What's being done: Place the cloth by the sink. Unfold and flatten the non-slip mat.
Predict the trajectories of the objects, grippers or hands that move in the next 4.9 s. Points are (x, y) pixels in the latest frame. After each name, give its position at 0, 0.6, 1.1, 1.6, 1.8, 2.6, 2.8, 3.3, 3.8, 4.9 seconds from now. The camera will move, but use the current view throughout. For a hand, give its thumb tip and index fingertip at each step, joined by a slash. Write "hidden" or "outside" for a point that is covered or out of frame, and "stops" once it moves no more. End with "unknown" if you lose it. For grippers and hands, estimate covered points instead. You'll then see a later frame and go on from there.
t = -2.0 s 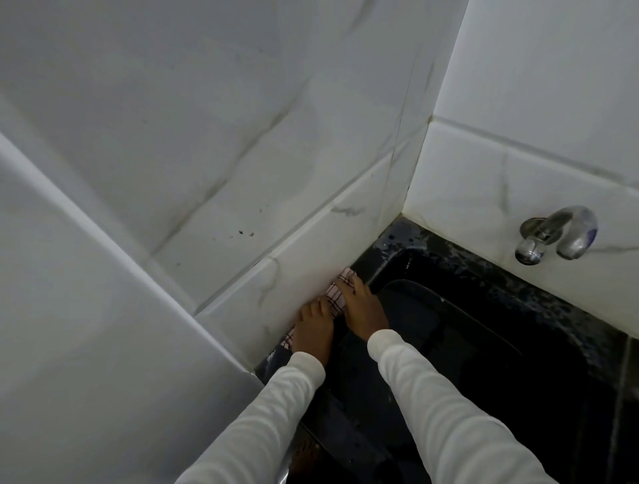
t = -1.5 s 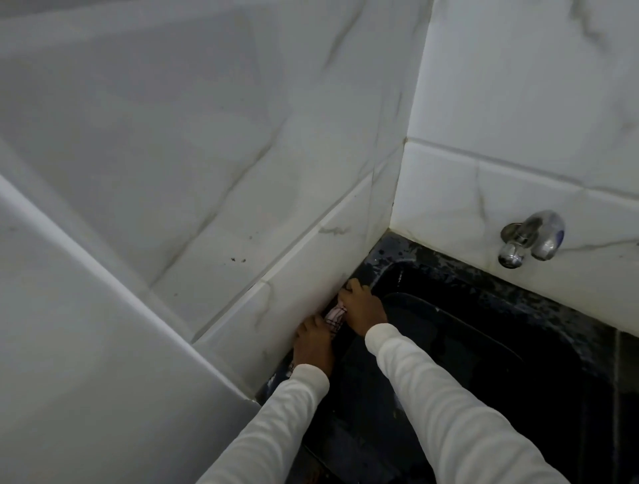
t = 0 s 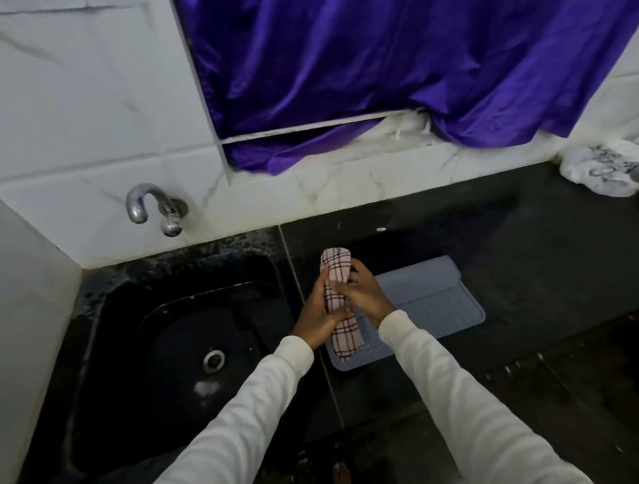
plaid cloth: (339, 299) (467, 284) (483, 278) (463, 249) (482, 269) stops
grey-blue silicone mat: (407, 311) (397, 308) (413, 303) (414, 303) (411, 304) (397, 309) (399, 307) (399, 308) (401, 299) (257, 276)
left hand: (352, 307)/(331, 266) (360, 302)/(355, 284) (365, 311)/(353, 294) (352, 321)/(337, 305) (345, 321)/(324, 305) (442, 338)/(438, 319) (482, 324)/(478, 303) (481, 315)/(477, 303) (474, 303)/(477, 287) (329, 263)/(317, 239)
right hand: (331, 282)/(337, 261) (460, 266)/(461, 250) (478, 266)/(474, 249) (469, 259)/(463, 244) (452, 270)/(445, 259) (441, 264)/(448, 268) (446, 267)/(454, 272) (445, 269)/(449, 265) (431, 252)/(433, 248) (242, 199)/(241, 193)

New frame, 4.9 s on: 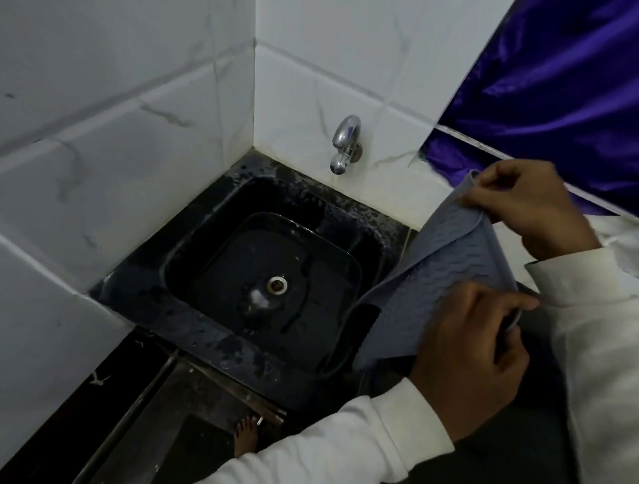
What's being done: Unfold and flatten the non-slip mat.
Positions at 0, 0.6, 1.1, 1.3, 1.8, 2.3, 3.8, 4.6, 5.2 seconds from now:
grey-blue silicone mat: (439, 279) (457, 258) (430, 248) (409, 259) (426, 302) (436, 314) (475, 396) (480, 389) (468, 377)
left hand: (512, 326)/(523, 295) (534, 306)/(550, 274) (510, 292)/(533, 259) (510, 311)/(526, 278) (499, 367)/(518, 328) (521, 375)/(539, 341) (426, 362)/(440, 347) (430, 294)/(416, 290) (420, 360)/(417, 341)
right hand: (458, 197)/(468, 192) (490, 187)/(501, 176) (474, 163)/(486, 153) (474, 180)/(485, 170) (492, 256)/(497, 249) (512, 269)/(518, 262) (557, 405)/(559, 409) (581, 370)/(574, 366) (512, 414)/(519, 393)

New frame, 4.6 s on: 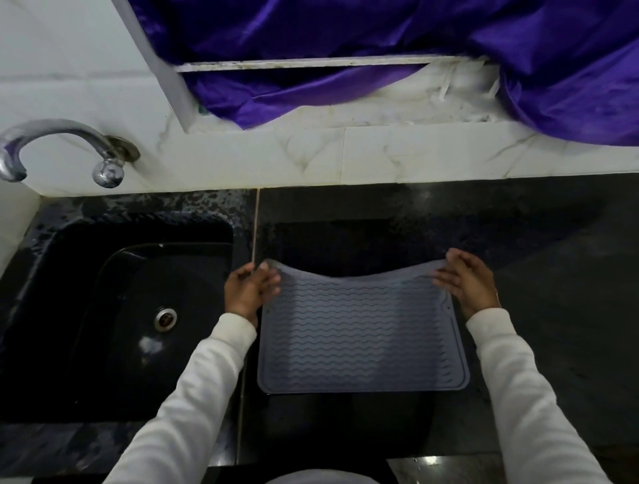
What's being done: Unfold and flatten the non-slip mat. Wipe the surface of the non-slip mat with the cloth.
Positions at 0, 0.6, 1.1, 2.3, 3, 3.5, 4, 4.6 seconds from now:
plaid cloth: (490, 317) (490, 317) (492, 314) (301, 272) (321, 284) (387, 277) (443, 273) (289, 258)
left hand: (267, 266)/(258, 266) (292, 336)/(290, 313) (290, 345)/(288, 322) (276, 276)/(272, 255) (273, 279)/(271, 260) (273, 282)/(269, 259) (273, 279)/(270, 259) (275, 281)/(272, 263)
right hand: (447, 256)/(448, 252) (407, 331)/(409, 306) (478, 311)/(476, 292) (286, 272)/(286, 251) (304, 284)/(302, 260) (375, 275)/(370, 252) (434, 272)/(430, 252) (286, 264)/(278, 246)

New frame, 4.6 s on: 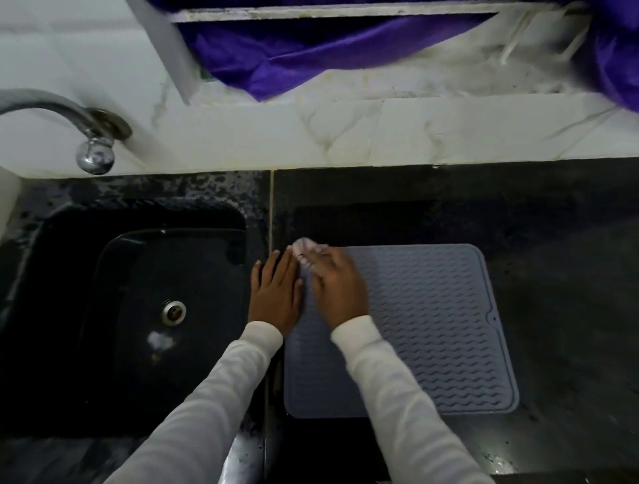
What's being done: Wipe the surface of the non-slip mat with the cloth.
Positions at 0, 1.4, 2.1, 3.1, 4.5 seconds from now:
plaid cloth: (315, 257) (460, 265) (321, 290) (476, 275) (451, 281)
right hand: (313, 267)/(304, 246) (459, 272)/(460, 253) (304, 290)/(301, 263) (470, 273)/(468, 261) (458, 291)/(446, 271)

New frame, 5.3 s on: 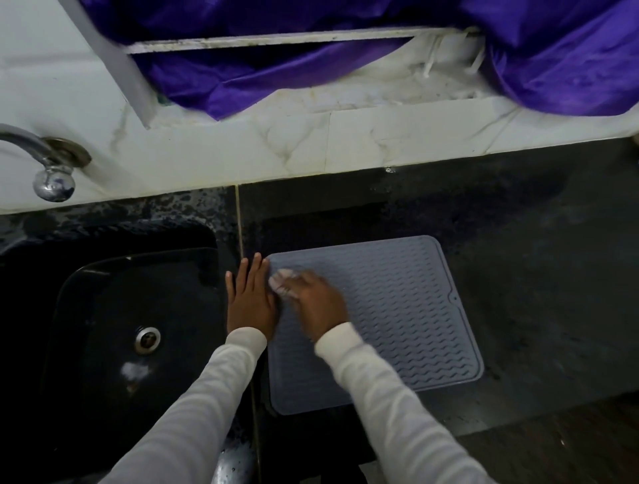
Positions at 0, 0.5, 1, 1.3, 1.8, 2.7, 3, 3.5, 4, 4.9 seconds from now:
plaid cloth: (288, 285) (319, 282) (428, 263) (389, 257) (310, 282) (427, 239) (330, 244) (285, 276) (385, 283) (314, 302)
right hand: (289, 289)/(279, 274) (316, 286)/(311, 274) (428, 266)/(425, 262) (381, 256)/(381, 250) (289, 294)/(283, 265) (431, 252)/(420, 236) (334, 258)/(321, 239) (275, 286)/(264, 261) (380, 263)/(373, 247) (287, 299)/(281, 280)

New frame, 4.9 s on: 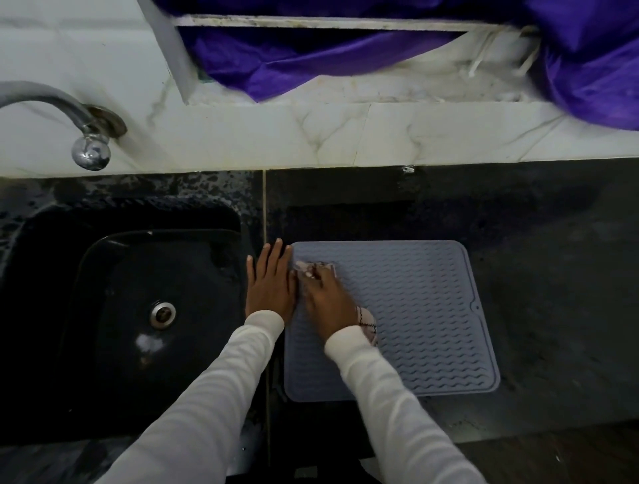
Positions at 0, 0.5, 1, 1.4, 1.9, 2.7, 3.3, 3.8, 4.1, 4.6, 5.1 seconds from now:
plaid cloth: (334, 294) (357, 273) (462, 265) (442, 261) (344, 284) (411, 265) (374, 257) (330, 296) (329, 289) (338, 287) (409, 299)
right hand: (307, 289)/(303, 269) (361, 282)/(354, 264) (470, 273)/(464, 263) (437, 259)/(436, 254) (332, 285)/(323, 261) (414, 269)/(405, 249) (376, 267)/(366, 254) (305, 292)/(299, 277) (313, 285)/(311, 268) (334, 283)/(331, 269) (402, 277)/(391, 265)

